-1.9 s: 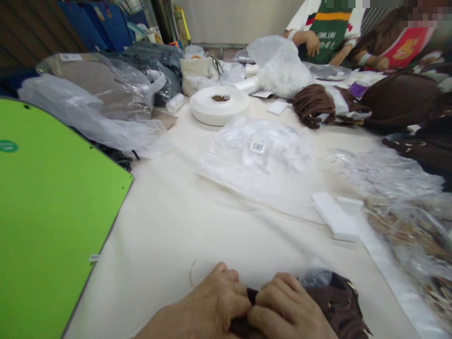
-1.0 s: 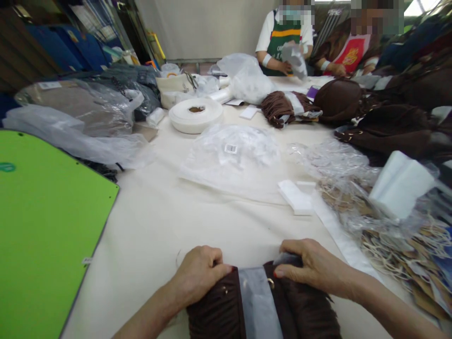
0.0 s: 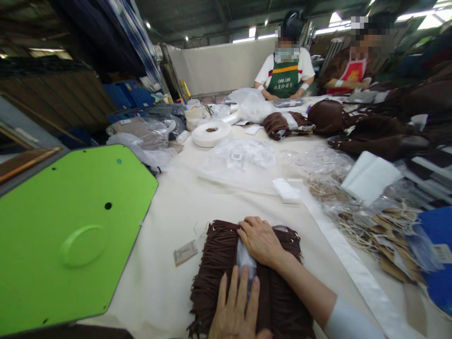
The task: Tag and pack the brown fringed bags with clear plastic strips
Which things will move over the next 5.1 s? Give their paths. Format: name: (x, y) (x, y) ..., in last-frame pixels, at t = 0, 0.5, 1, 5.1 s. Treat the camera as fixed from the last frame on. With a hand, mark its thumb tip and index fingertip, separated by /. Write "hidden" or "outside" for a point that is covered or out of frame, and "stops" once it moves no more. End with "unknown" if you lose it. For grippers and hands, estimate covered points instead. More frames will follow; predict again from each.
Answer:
brown fringed bag with a round base: (328, 117) (328, 117) (328, 117) (348, 75)
left hand: (266, 321)/(259, 278) outside/(254, 313) (222, 310)/(223, 301) unknown
right hand: (237, 230)/(238, 227) (236, 225)/(246, 226) (251, 223)/(259, 229) (375, 58)/(376, 60)

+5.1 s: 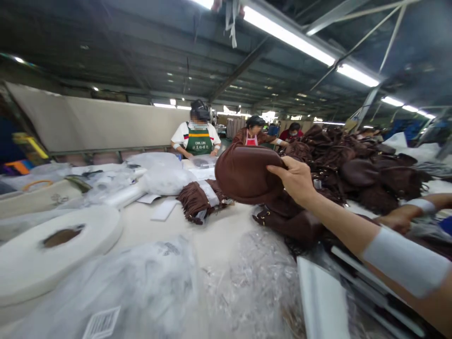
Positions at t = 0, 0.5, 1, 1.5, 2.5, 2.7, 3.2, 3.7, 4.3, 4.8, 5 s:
brown fringed bag with a round base: (250, 175) outside hidden hidden hidden hidden hidden hidden hidden hidden hidden

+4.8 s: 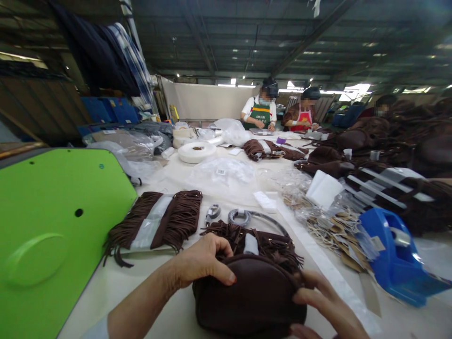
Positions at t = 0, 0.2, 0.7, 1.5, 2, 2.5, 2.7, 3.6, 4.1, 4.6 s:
left hand: (234, 282)/(231, 266) (238, 287)/(231, 268) (241, 277)/(240, 267) (215, 302)/(213, 288) (214, 290)/(207, 282) (214, 283)/(203, 273) (215, 280)/(203, 271) (217, 281)/(210, 271) (215, 282)/(212, 285) (211, 289)/(213, 288)

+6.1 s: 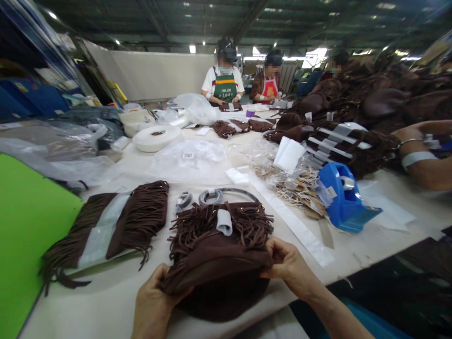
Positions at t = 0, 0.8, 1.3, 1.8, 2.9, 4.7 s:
left hand: (191, 280)/(176, 281) (182, 288)/(164, 289) (178, 285)/(170, 290) (166, 293)/(161, 282) (162, 288)/(162, 293) (225, 310)/(229, 294)
right hand: (259, 274)/(272, 260) (259, 261)/(276, 262) (262, 263)/(271, 263) (264, 262)/(278, 267) (267, 261)/(272, 266) (242, 295)/(223, 279)

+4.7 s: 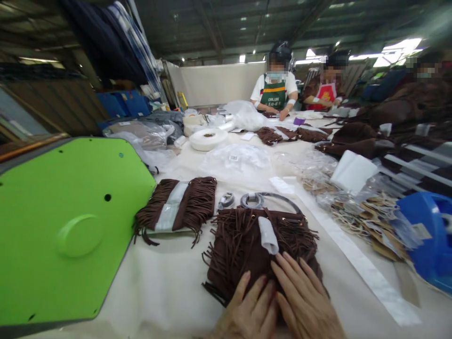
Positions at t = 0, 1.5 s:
left hand: (272, 318)/(276, 304) (278, 301)/(277, 270)
right hand: (293, 311)/(276, 286) (327, 279)/(316, 255)

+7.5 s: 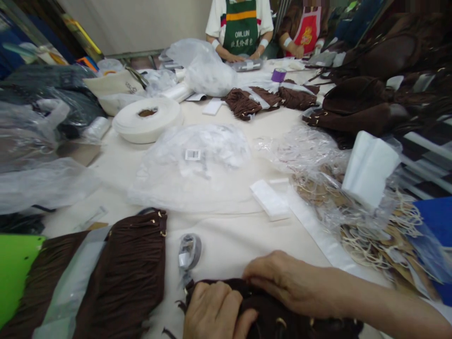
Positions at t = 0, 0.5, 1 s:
brown fringed bag with a round base: (272, 315) outside outside
right hand: (257, 293)/(249, 303) (267, 314)/(249, 301) (268, 334)/(249, 306)

